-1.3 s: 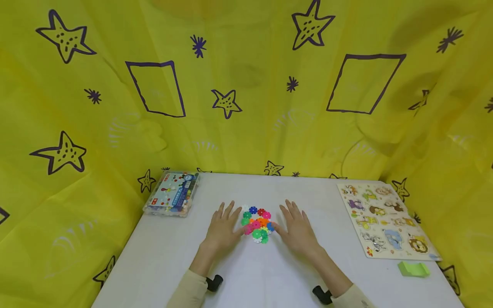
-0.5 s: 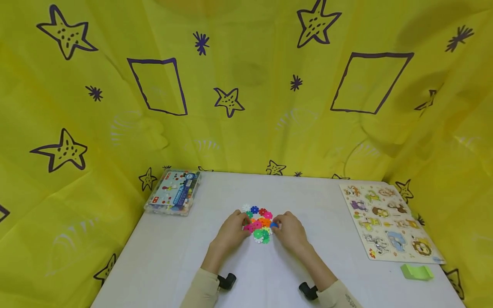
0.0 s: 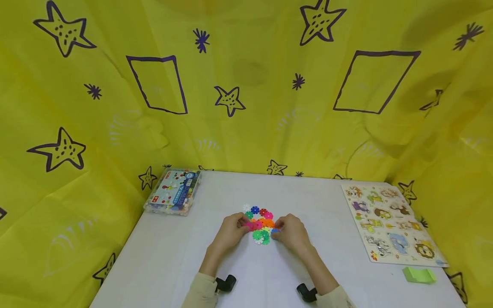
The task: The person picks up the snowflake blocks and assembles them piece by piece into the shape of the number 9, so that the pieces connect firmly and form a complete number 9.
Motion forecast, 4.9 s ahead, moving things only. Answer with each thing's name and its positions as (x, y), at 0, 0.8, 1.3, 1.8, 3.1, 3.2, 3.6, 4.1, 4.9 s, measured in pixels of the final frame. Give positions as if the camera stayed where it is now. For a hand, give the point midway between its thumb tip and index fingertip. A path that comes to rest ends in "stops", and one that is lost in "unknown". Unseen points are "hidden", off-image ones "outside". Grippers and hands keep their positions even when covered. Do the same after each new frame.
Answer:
light blue snowflake block: (275, 231) (263, 222) (259, 219) (258, 218) (256, 222) (256, 221) (256, 221) (254, 222) hidden
green snowflake block: (257, 235) (257, 235) (257, 235) (257, 235) (257, 235) (257, 235) (257, 235) (257, 235) (261, 223)
right hand: (277, 232) (266, 224) (264, 221) (264, 220) (263, 223) (262, 223) (262, 222) (260, 236) (265, 223)

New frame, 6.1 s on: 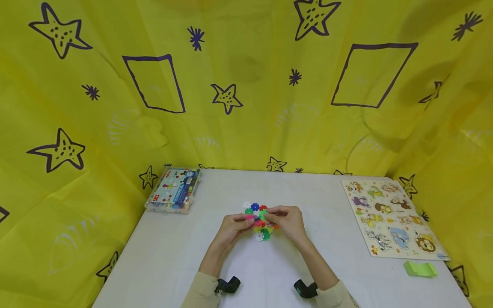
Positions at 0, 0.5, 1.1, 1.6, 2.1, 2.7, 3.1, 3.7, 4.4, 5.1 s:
pink snowflake block: (250, 217) (252, 218) (248, 215) (246, 220) (244, 226) (243, 227) (244, 229) stops
green snowflake block: (263, 215) (263, 217) (257, 216) (255, 215) (253, 214) (251, 216) (253, 217) (253, 218) (252, 218) hidden
green snowflake block: (265, 232) (265, 232) (265, 232) (265, 232) (265, 231) (261, 216) (259, 216) (258, 216) (256, 215) (251, 218)
right hand: (269, 215) (268, 217) (267, 221) (267, 236) (270, 232) (267, 218) (266, 218) (265, 219) (269, 228) (272, 232)

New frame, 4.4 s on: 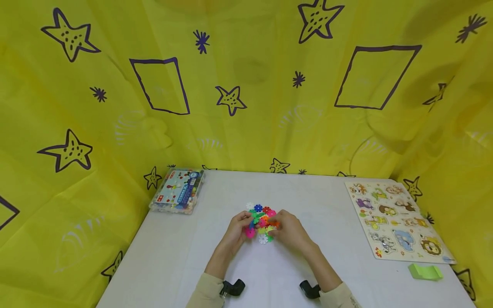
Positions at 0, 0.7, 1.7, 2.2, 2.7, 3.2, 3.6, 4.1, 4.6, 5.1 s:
pink snowflake block: (250, 232) (249, 232) (249, 234) (250, 235) (251, 236) (250, 235) (249, 235) (252, 241) stops
green snowflake block: (255, 219) hidden hidden hidden hidden hidden (250, 227) stops
green snowflake block: (260, 216) (255, 219) (256, 219) (255, 219) (255, 221) (252, 218) (251, 217) (253, 222) stops
yellow snowflake block: (270, 228) (273, 230) (269, 214) (268, 216) (267, 218) (265, 215) (263, 215) (260, 215) stops
white snowflake block: hidden hidden (272, 229) (272, 229) (272, 229) (271, 229) (270, 229) (272, 227) (268, 217) (265, 216)
right hand: (272, 230) (276, 233) (276, 215) (274, 217) (273, 219) (274, 216) (275, 230) (277, 228) (273, 219) (272, 219)

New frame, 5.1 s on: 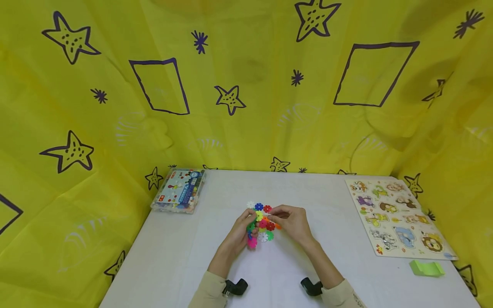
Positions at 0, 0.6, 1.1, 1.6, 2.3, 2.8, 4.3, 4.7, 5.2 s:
orange snowflake block: (278, 226) hidden hidden hidden (280, 225) (270, 216) (269, 217) (268, 215) (263, 213)
right hand: (272, 217) (271, 220) (270, 221) (276, 220) (284, 226) (278, 219) (275, 219) (274, 216) (276, 226)

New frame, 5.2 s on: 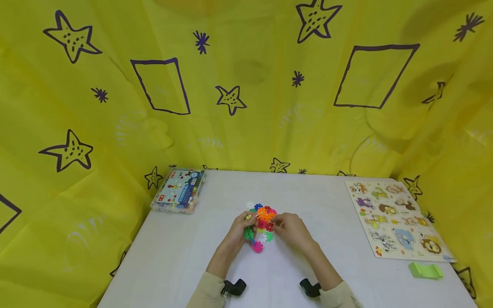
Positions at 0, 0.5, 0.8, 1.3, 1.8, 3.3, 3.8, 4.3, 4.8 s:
pink snowflake block: (257, 247) (261, 248) (260, 248) (257, 249) (257, 250) (259, 252) (263, 253) stops
light blue snowflake block: (253, 242) (256, 243) (255, 243) (252, 245) (252, 246) (253, 247) (257, 248) stops
green snowflake block: (249, 235) (250, 237) (250, 238) (247, 239) (247, 240) (248, 241) (252, 243) stops
yellow snowflake block: (249, 217) (250, 225) (249, 225) (248, 224) (248, 226) (249, 227) (249, 228) stops
orange snowflake block: (263, 213) (260, 213) (259, 213) (256, 214) (257, 215) (257, 216) (254, 214) stops
red snowflake block: (270, 227) (272, 230) (273, 231) (271, 217) (265, 214) (264, 215) (260, 213) stops
white snowflake block: (262, 238) (262, 238) (262, 238) (262, 238) (262, 238) (262, 238) (261, 239) (266, 228) (267, 214)
right hand: (276, 226) (275, 233) (275, 234) (272, 224) (270, 219) (269, 220) (266, 240) (270, 231) (273, 216)

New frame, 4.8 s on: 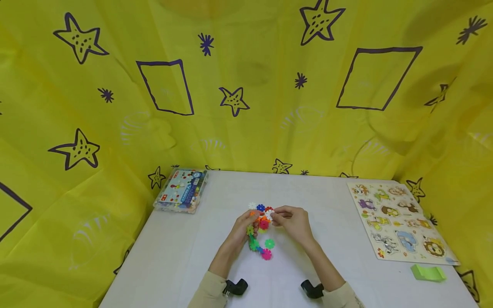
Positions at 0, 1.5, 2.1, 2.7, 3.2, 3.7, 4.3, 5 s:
pink snowflake block: (267, 254) (267, 256) (268, 254) (269, 255) (273, 254) (275, 257) (275, 260) (276, 261)
light blue snowflake block: (260, 251) (261, 253) (262, 251) (263, 251) (266, 254) (268, 256) stops
green snowflake block: (253, 246) (254, 248) (255, 247) (255, 247) (258, 251) (260, 254) stops
green snowflake block: (250, 239) (251, 241) (251, 240) (251, 241) (252, 247) (255, 249) (256, 251) (256, 253)
yellow snowflake block: (250, 231) (252, 234) (251, 233) (250, 234) (249, 240) (251, 242) (252, 243) (252, 246)
orange snowflake block: (253, 214) (255, 218) (252, 217) (250, 218) (251, 227) (252, 229) stops
red snowflake block: (260, 215) (261, 217) (258, 215) (257, 219) (256, 223) stops
green snowflake block: (270, 244) (270, 244) (270, 244) (270, 241) (269, 221) stops
right hand: (275, 216) (273, 218) (272, 235) (273, 244) (273, 225) stops

